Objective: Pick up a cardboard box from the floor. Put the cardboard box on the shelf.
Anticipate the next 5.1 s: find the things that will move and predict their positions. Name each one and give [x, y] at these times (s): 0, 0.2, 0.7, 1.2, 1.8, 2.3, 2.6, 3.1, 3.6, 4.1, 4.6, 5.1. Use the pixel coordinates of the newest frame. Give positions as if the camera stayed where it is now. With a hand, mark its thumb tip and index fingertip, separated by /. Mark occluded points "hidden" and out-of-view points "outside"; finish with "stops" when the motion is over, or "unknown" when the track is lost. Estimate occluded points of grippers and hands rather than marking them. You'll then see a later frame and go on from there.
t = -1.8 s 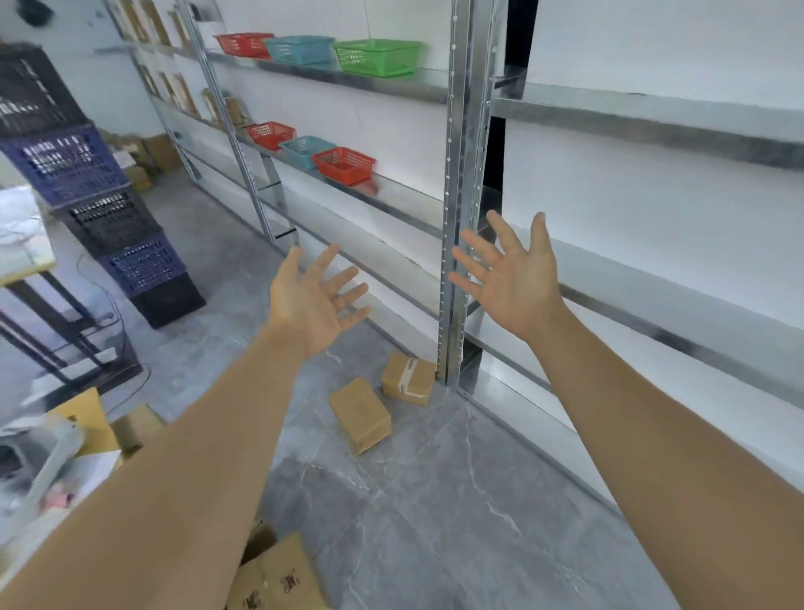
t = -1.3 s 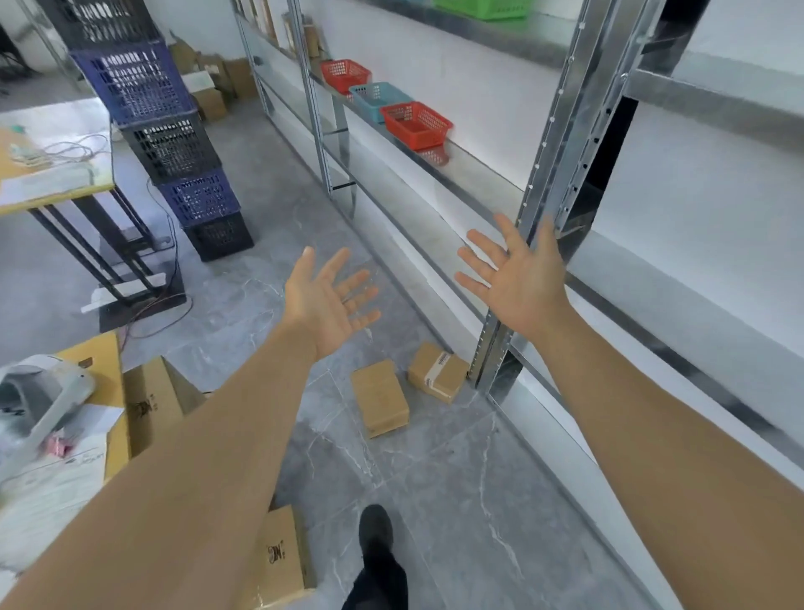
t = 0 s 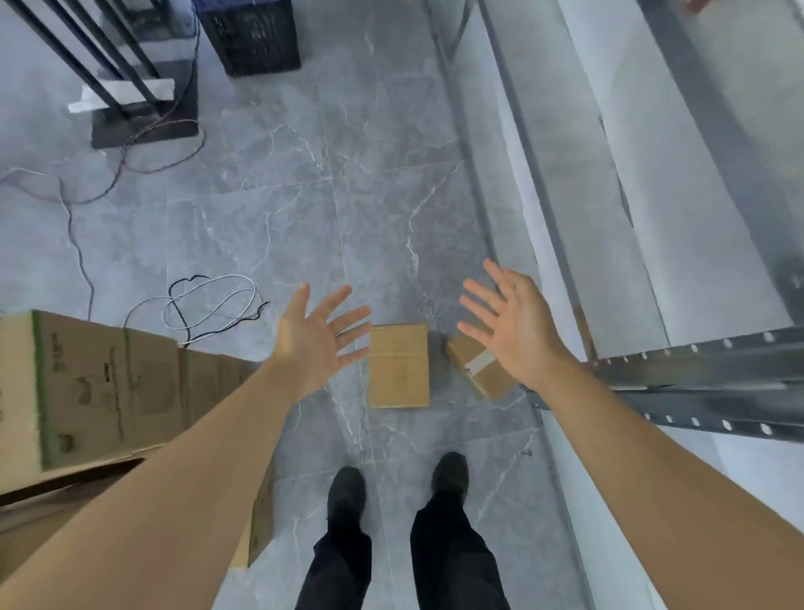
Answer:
cardboard box with red print and 7786 label: [398, 366] [398, 366] [398, 366] [399, 365] [400, 329] [390, 192] [395, 127] outside outside hidden outside outside
left hand: [307, 282]/[352, 287] [333, 315]/[356, 318] [346, 348]/[352, 351] [368, 356]/[377, 364] [347, 337]/[365, 335] [282, 233]/[292, 206] [160, 97]/[218, 117] outside unknown
right hand: [501, 272]/[486, 262] [469, 309]/[460, 302] [432, 348]/[433, 347] [423, 354]/[418, 358] [433, 319]/[426, 306] [480, 211]/[482, 152] [562, 157]/[606, 36] unknown

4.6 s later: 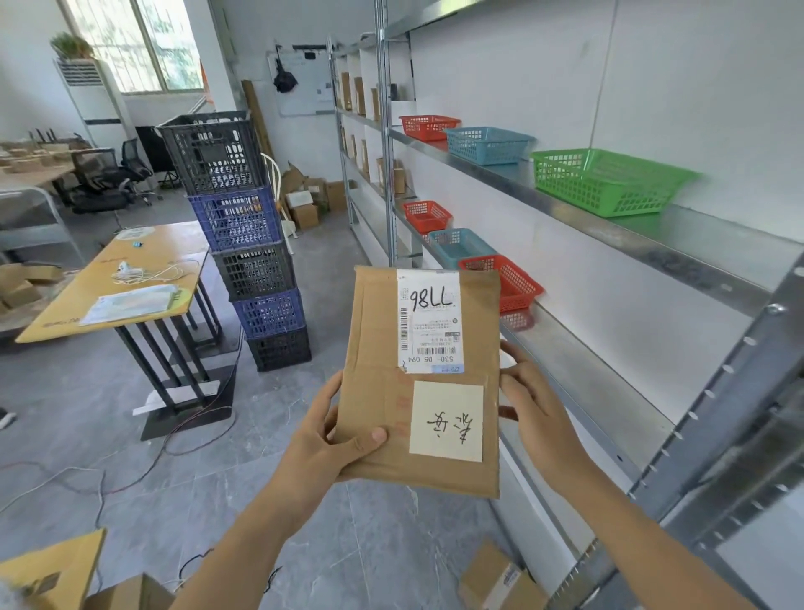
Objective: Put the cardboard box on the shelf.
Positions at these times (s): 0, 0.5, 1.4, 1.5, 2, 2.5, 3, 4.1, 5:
cardboard box with red print and 7786 label: [422, 380] [422, 383] [429, 374] [435, 356] [464, 315] [549, 299] [792, 400] hidden hidden
left hand: [389, 435]/[356, 368] [368, 397]/[327, 351] [344, 356]/[348, 329] [355, 324]/[359, 287] [395, 306]/[396, 259] [471, 310]/[476, 298] [643, 381]/[661, 363] unknown
right hand: [498, 377]/[484, 376] [503, 354]/[511, 349] [493, 370]/[514, 346] [508, 346]/[544, 303] [520, 370]/[514, 339] [614, 361]/[628, 304] outside unknown

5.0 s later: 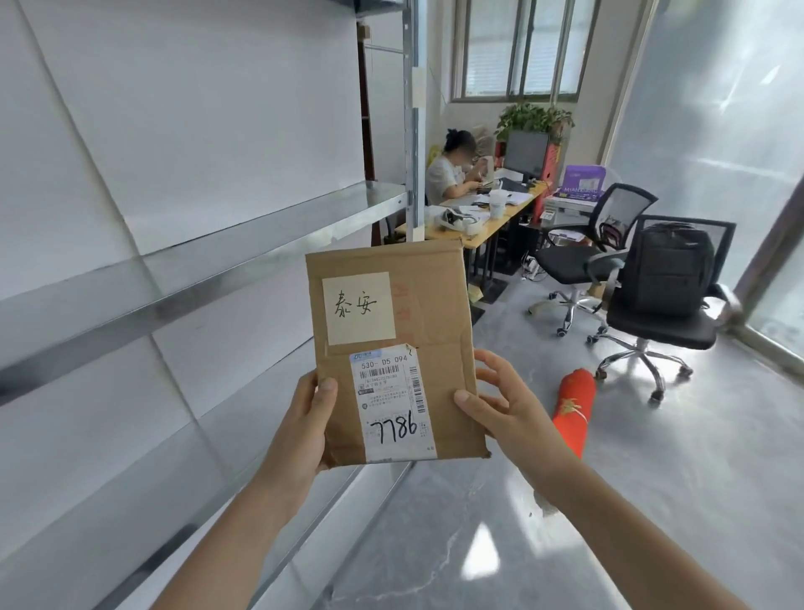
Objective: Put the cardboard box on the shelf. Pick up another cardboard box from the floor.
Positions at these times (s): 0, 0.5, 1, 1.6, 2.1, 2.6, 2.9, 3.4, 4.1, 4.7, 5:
cardboard box with red print and 7786 label: [397, 353] [412, 320] [417, 307] [426, 312] [400, 324] [364, 319] stops
left hand: [330, 378]/[345, 367] [354, 315]/[362, 312] [377, 290]/[382, 289] [398, 284]/[401, 282] [371, 303]/[370, 302] [334, 303]/[331, 305] [334, 301]/[332, 308] [341, 292]/[332, 305] [329, 295]/[317, 306] [244, 335]/[258, 332] [38, 590]/[83, 536]
right hand: [458, 388]/[462, 351] [451, 323]/[456, 317] [452, 287]/[458, 265] [453, 258]/[464, 233] [432, 272]/[434, 262] [400, 281]/[402, 274] [393, 279]/[397, 278] [396, 284]/[404, 288] [409, 265]/[411, 270] [342, 264]/[324, 271] [218, 355]/[181, 383]

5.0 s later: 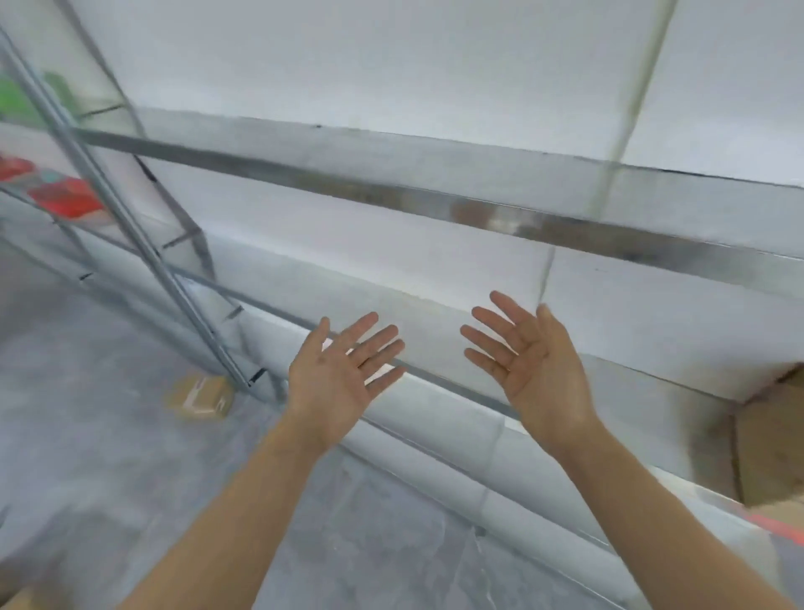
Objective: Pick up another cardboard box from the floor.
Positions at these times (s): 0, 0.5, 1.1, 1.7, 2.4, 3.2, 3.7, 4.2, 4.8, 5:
cardboard box with white tape strip: [201, 396] [201, 396] [201, 396] [201, 396] [201, 396] [201, 396] [201, 396] [200, 395] [137, 384] [85, 356]
left hand: [329, 320]/[373, 321] outside/[58, 378] outside outside outside [60, 352]/[80, 355] [136, 397]/[145, 404] [163, 395]/[176, 408] [95, 388]/[106, 390] [37, 368]/[42, 363]
right hand: [543, 308]/[497, 299] [176, 305]/[155, 311] [113, 272]/[99, 281] [88, 238]/[71, 247] [27, 244]/[26, 256] [133, 309]/[138, 318] [190, 359]/[195, 369] [193, 371]/[202, 381] [140, 363]/[143, 361] [92, 337]/[90, 331]

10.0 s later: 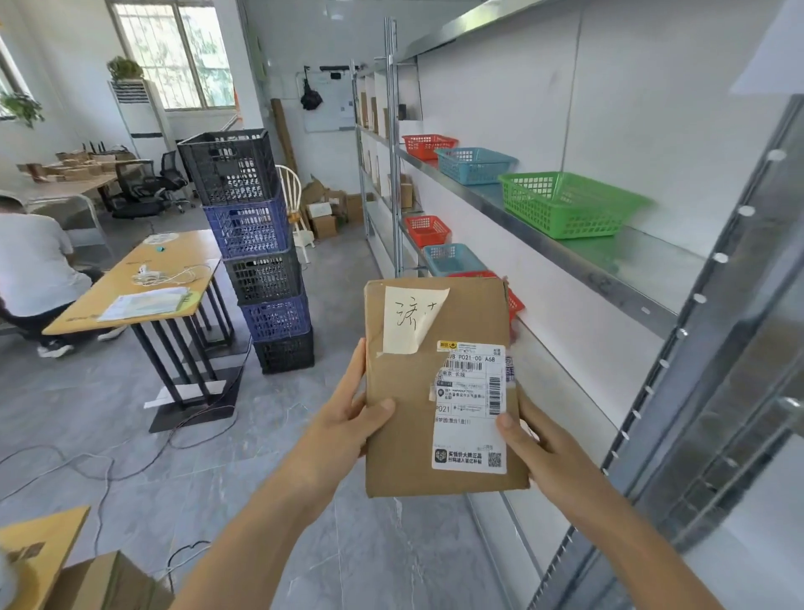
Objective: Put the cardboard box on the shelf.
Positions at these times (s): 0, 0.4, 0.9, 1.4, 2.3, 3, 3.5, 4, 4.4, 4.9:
cardboard box with white tape strip: [443, 386] [509, 424] outside hidden hidden hidden hidden hidden hidden hidden
left hand: [386, 395]/[360, 334] [462, 434]/[438, 356] outside unknown
right hand: [501, 418]/[493, 378] [565, 483]/[580, 418] outside unknown

